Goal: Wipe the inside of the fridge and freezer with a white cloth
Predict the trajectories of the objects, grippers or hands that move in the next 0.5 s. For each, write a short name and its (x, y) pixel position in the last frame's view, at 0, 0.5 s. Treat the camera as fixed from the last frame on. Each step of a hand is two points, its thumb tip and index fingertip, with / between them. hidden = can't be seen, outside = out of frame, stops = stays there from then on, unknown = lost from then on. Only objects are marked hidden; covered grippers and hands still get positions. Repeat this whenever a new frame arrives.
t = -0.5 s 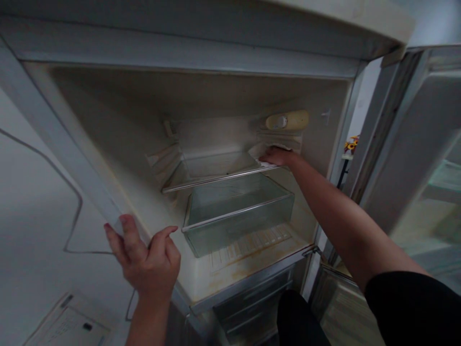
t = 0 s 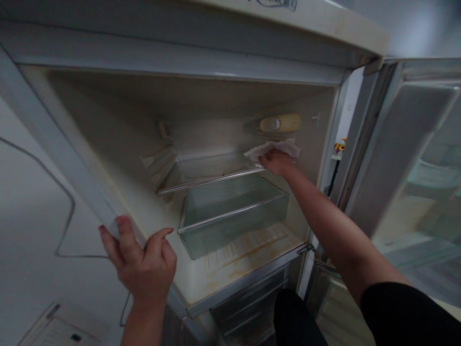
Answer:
white cloth: (272, 151) (287, 155)
right hand: (260, 157)/(264, 162) (268, 162)/(272, 162)

